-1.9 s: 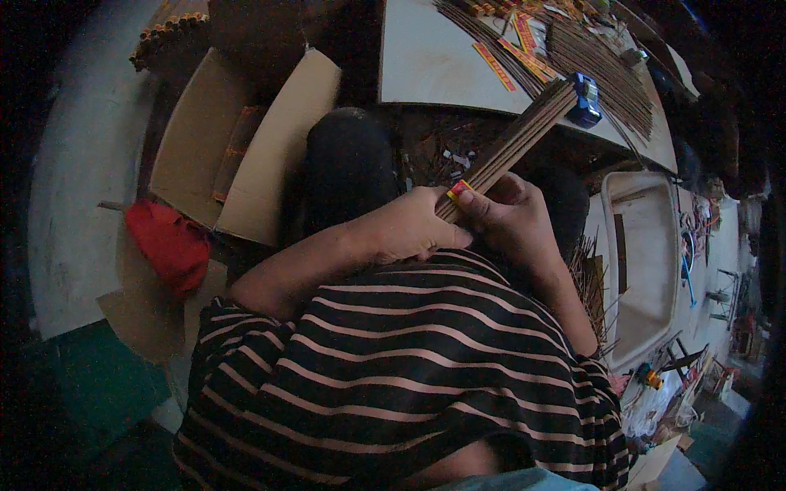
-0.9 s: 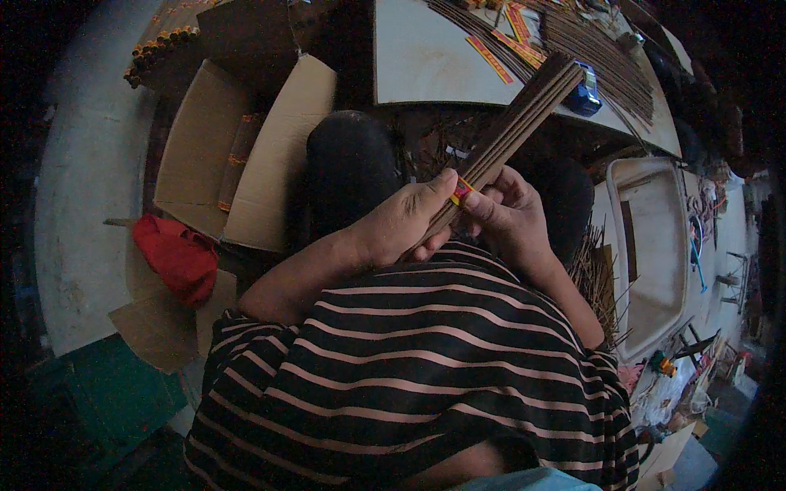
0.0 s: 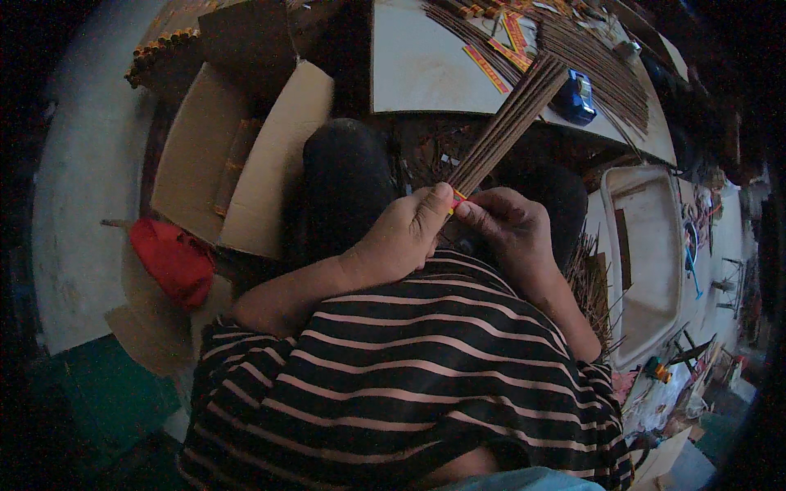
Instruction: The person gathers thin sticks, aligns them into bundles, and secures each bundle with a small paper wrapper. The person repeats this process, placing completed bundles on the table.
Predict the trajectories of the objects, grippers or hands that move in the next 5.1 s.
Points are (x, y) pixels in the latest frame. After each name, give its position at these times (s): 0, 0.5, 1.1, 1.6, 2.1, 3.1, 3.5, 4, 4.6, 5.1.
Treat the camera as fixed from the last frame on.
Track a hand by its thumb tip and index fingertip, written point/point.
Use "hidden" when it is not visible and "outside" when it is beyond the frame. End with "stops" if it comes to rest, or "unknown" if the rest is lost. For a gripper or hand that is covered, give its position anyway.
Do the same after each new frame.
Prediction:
bundle of thin brown sticks: (484, 160) (500, 173) (495, 177) (475, 167) (477, 159) (507, 189) (509, 190) (515, 185) (503, 180) (502, 166)
red and yellow paper wrapper: (457, 201) (472, 211) (466, 213) (456, 200) (461, 196) (450, 204) (450, 197) (459, 214) (466, 212) (472, 198)
left hand: (444, 187)/(450, 225) (457, 199)/(456, 244) (454, 196)/(454, 243) (443, 185)/(447, 229) (449, 187)/(456, 221) (469, 209)/(456, 246) (467, 206)/(457, 215) (458, 217)/(465, 186) (464, 220)/(466, 177) (453, 190)/(459, 157)
right hand: (462, 211)/(467, 209) (474, 221)/(462, 206) (459, 227)/(470, 181) (465, 208)/(480, 203) (464, 202)/(453, 197) (478, 212)/(474, 202) (479, 207)/(478, 196) (480, 199)/(475, 193) (477, 190)/(479, 189) (483, 169)/(477, 189)

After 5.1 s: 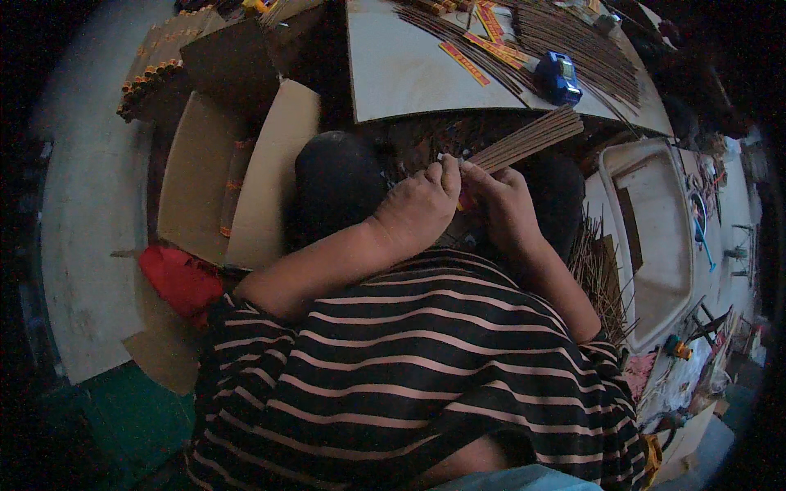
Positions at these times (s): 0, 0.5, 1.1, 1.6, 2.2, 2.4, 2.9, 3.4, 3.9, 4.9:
bundle of thin brown sticks: (488, 161) (481, 155) (478, 156) (480, 162) (504, 152) (504, 149) (498, 157) (496, 156) (461, 131) (472, 141)
red and yellow paper wrapper: (462, 196) (457, 181) (452, 180) (453, 192) (447, 182) (454, 185) (471, 196) (470, 193) (451, 163) (451, 182)
left hand: (442, 191)/(444, 157) (441, 182)/(439, 166) (448, 204)/(443, 160) (457, 191)/(460, 201) (465, 190)/(461, 184) (468, 186)/(467, 171) (467, 179)/(469, 202) (466, 179)/(469, 197) (437, 148)/(449, 157) (436, 155)/(458, 171)
right hand: (468, 166)/(465, 187) (456, 178)/(462, 166) (459, 189)/(462, 162) (459, 204)/(462, 170) (528, 89)/(525, 119) (527, 88)/(528, 123) (532, 86)/(529, 123) (526, 81)/(519, 108) (449, 175)/(450, 134) (453, 186)/(458, 143)

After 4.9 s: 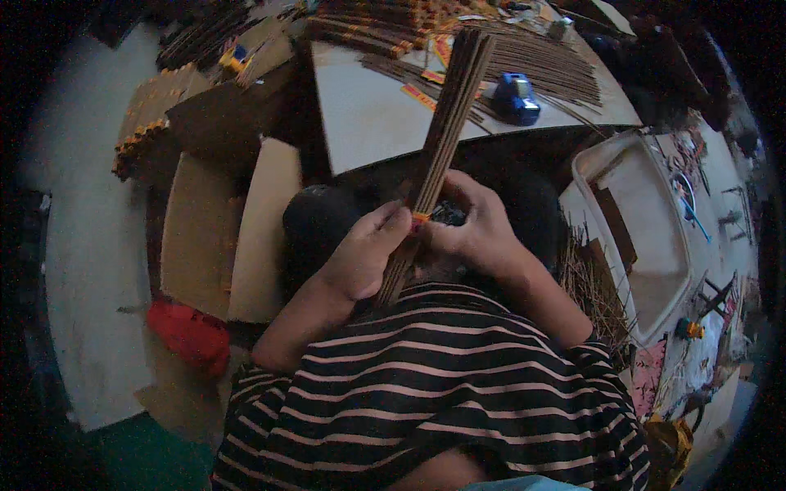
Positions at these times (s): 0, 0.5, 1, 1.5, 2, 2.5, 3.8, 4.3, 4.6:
bundle of thin brown sticks: (432, 180) (446, 163) (495, 76) (508, 69) (511, 70) (511, 68) (462, 132) stops
red and yellow paper wrapper: (419, 221) (434, 199) hidden hidden hidden hidden (464, 140) (461, 145) (458, 151)
left hand: (401, 199)/(426, 210) (436, 192)/(440, 201) (499, 74)/(502, 97) (517, 55)/(519, 67) (523, 58)/(521, 72) (520, 57)/(520, 71) (455, 128)/(472, 147) (449, 131)/(467, 153) (436, 126)/(468, 149)
right hand: (420, 225)/(421, 185) (439, 206)/(434, 170) (534, 107)/(536, 113) (529, 107)/(530, 112) (545, 129)/(541, 135) (536, 143)/(533, 151) (468, 147)/(476, 146) (462, 156)/(476, 146) (462, 159)/(457, 122)

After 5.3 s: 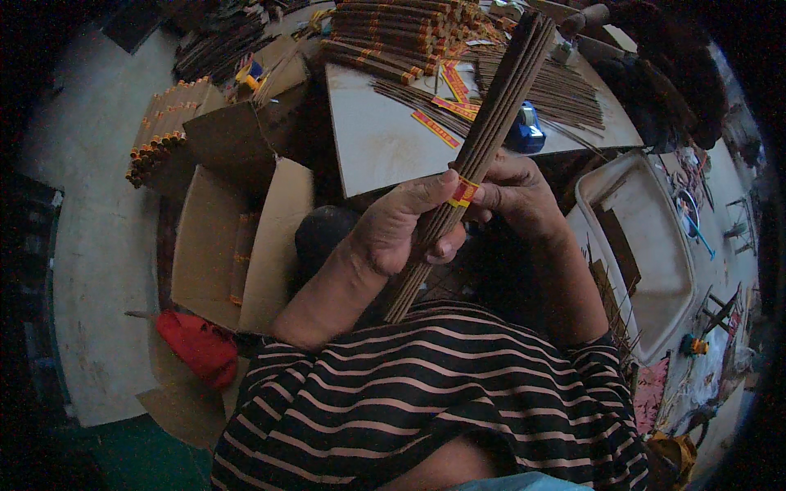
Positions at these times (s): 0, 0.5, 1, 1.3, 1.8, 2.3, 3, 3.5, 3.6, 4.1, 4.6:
bundle of thin brown sticks: (470, 169) (471, 172) (469, 177) (472, 178) (476, 175) (478, 174) (382, 109) (352, 133) (350, 144) (357, 160) (356, 144)
red and yellow paper wrapper: (463, 193) (463, 194) (467, 192) (470, 193) (466, 194) (468, 199) (391, 128) (388, 165) (386, 176) (395, 192) hidden
left hand: (443, 168)/(473, 195) (445, 171)/(471, 194) (452, 180)/(469, 200) (454, 182)/(471, 200) (463, 184)/(481, 209) (447, 170)/(478, 200) (415, 122)/(426, 134) (344, 83)/(350, 96) (296, 70)/(309, 84) (277, 66)/(292, 92) (326, 74)/(333, 97)
right hand: (474, 198)/(459, 180) (476, 199)/(462, 174) (466, 200)/(455, 171) (463, 197)/(457, 172) (467, 198)/(462, 170) (480, 199)/(466, 175) (403, 230)/(406, 198) (429, 225)/(433, 200) (425, 239)/(425, 214) (429, 261)/(422, 222) (381, 213)/(396, 203)

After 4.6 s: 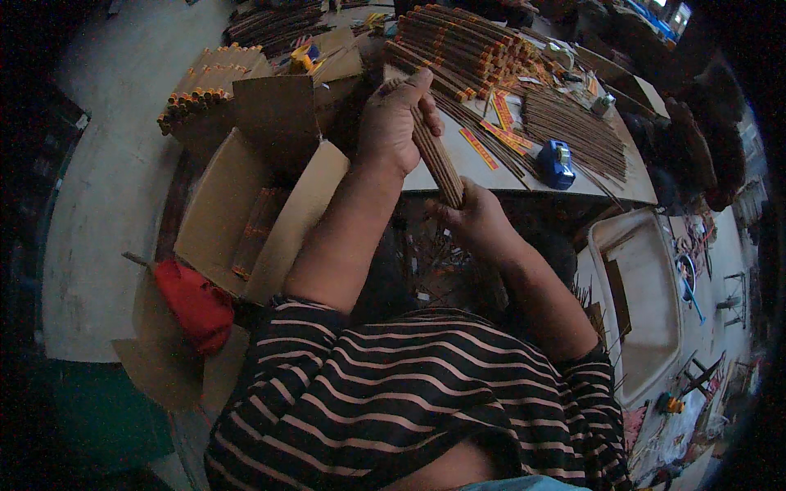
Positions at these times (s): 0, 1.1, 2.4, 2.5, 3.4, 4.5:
bundle of thin brown sticks: (426, 139) (433, 151) (456, 90) (457, 90) (452, 93) (461, 101)
left hand: (421, 69)/(419, 91) (441, 88)/(427, 88) (492, 48)/(473, 27) (494, 51)/(475, 29) (486, 25)/(471, 33) (496, 46)/(482, 66)
right hand: (429, 208)/(443, 203) (435, 208)/(448, 199) (429, 116)/(434, 101) (428, 119)/(432, 103) (426, 116)/(433, 111) (443, 142)/(451, 134)

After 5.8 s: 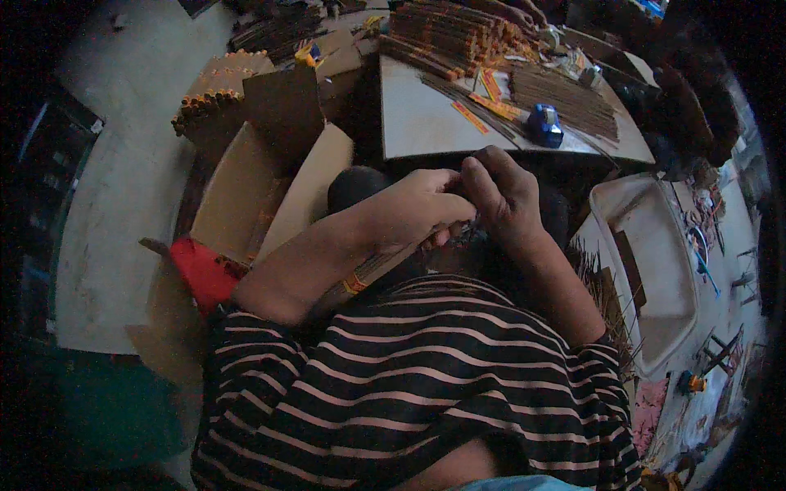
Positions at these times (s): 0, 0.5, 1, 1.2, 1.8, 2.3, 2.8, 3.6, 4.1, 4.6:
bundle of thin brown sticks: (387, 258) (396, 264) (410, 247) (420, 225) (415, 206) (408, 205) (403, 227) (402, 237) stops
red and yellow paper wrapper: (469, 117) (469, 117) (469, 117) (469, 117) (465, 128) (462, 148) (464, 227) (441, 196) stops
left hand: (473, 209)/(475, 210) (433, 196)/(442, 222) (438, 194)/(445, 223) (437, 188)/(446, 216) (427, 176)/(436, 200) (421, 175)/(433, 197) (427, 181)/(438, 206) (429, 191)/(443, 202) stops
right hand: (467, 165)/(467, 168) (450, 197)/(441, 185) (447, 204)/(442, 193) (459, 149)/(454, 152) (478, 136)/(483, 136) (472, 152)/(479, 159) (471, 229)/(475, 227) (445, 199)/(452, 208) stops

